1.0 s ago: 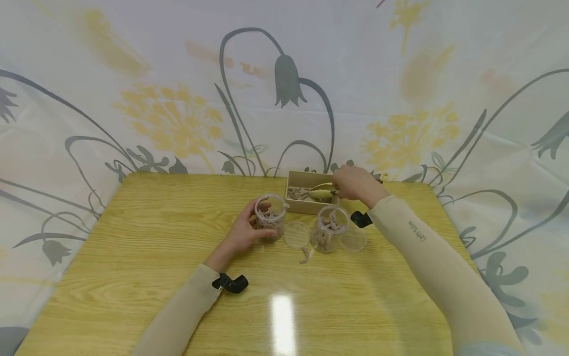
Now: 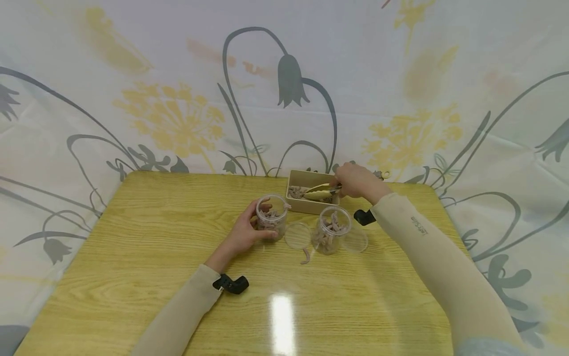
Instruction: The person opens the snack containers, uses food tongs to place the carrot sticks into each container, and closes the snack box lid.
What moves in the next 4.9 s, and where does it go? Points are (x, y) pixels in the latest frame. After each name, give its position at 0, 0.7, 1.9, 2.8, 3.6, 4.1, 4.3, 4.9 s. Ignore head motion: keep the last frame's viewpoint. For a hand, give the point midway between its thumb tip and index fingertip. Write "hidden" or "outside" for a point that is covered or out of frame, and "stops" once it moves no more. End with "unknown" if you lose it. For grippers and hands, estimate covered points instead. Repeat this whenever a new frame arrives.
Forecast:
yellow-tipped metal food tongs: (329, 190) (332, 181) (304, 201) (312, 196) (304, 196) (346, 188) (370, 199) (392, 223)
right hand: (337, 193) (338, 184) (311, 204) (321, 198) (309, 198) (353, 193) (376, 203) (395, 226)

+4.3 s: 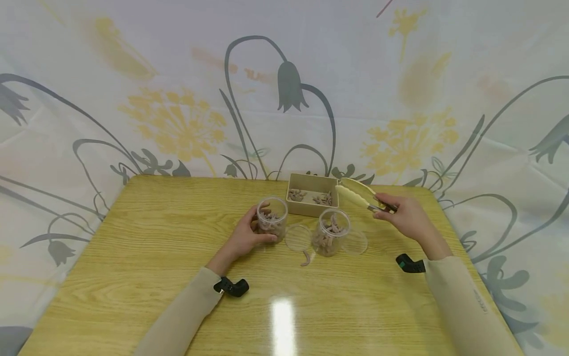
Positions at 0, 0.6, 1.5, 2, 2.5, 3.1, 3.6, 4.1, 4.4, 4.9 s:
yellow-tipped metal food tongs: (368, 201) (390, 224) (391, 226) (395, 229) stops
right hand: (375, 204) (393, 228) (394, 222) (408, 217) (387, 220) (342, 239) (307, 250) (293, 250) stops

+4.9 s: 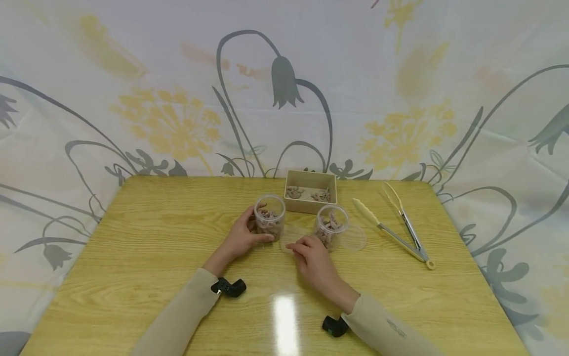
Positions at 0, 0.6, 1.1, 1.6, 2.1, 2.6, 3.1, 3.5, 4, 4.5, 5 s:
clear plastic snack jar: (269, 218) (269, 218) (269, 218) (270, 221) (270, 220) (269, 218) (269, 217) (260, 220) (260, 236) (260, 244) (262, 243)
clear round plastic lid: (293, 240) (291, 228) (292, 212) (276, 205) (272, 206) (270, 206) (270, 207) (275, 208) (281, 227) (284, 237) (285, 235)
left hand: (272, 220) (272, 220) (272, 219) (272, 220) (272, 221) (273, 220) (272, 220) (266, 224) (263, 237) (264, 245) (268, 244)
right hand: (293, 248) (297, 229) (302, 208) (289, 201) (282, 203) (274, 208) (273, 209) (280, 208) (284, 222) (285, 234) (287, 223)

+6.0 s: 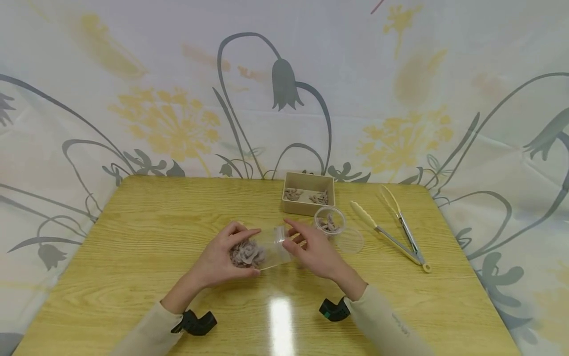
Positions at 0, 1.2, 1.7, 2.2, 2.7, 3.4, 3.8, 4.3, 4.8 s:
right hand: (283, 231) (284, 242) (287, 240) (290, 248) (291, 249) (287, 231) (287, 230) (287, 242) (285, 234)

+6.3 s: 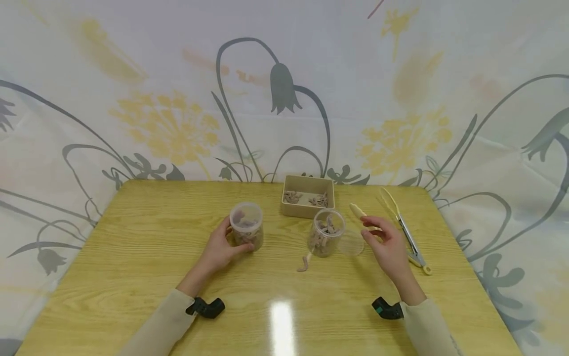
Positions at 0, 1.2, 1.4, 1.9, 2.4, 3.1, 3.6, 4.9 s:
clear round plastic lid: (351, 243) (351, 243) (351, 243) (351, 243) (352, 244) (354, 241) (362, 226) (357, 219)
clear round plastic lid: (351, 243) (351, 243) (351, 243) (351, 243) (352, 243) (354, 241) (361, 226) (357, 219)
left hand: (250, 228) (296, 231) (308, 233) (322, 232) (328, 231) stops
right hand: (363, 224) (355, 239) (354, 239) (355, 241) (352, 240) (355, 236) (366, 228) (360, 220)

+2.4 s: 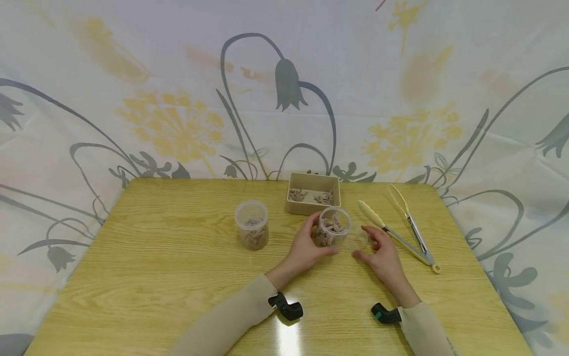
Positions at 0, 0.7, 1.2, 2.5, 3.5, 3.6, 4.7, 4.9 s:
clear plastic snack jar: (332, 228) (333, 228) (332, 227) (331, 225) (328, 237) (328, 237) (325, 243) (325, 242)
clear round plastic lid: (358, 242) (360, 239) (368, 225) (363, 218) (346, 234) (346, 234) (345, 242) (344, 239)
clear round plastic lid: (358, 242) (360, 239) (368, 225) (363, 218) (346, 234) (346, 234) (345, 242) (344, 239)
left hand: (333, 229) (335, 230) (335, 230) (333, 228) (332, 238) (332, 238) (329, 242) (330, 245)
right hand: (358, 239) (361, 234) (373, 226) (366, 218) (346, 235) (345, 235) (342, 241) (343, 234)

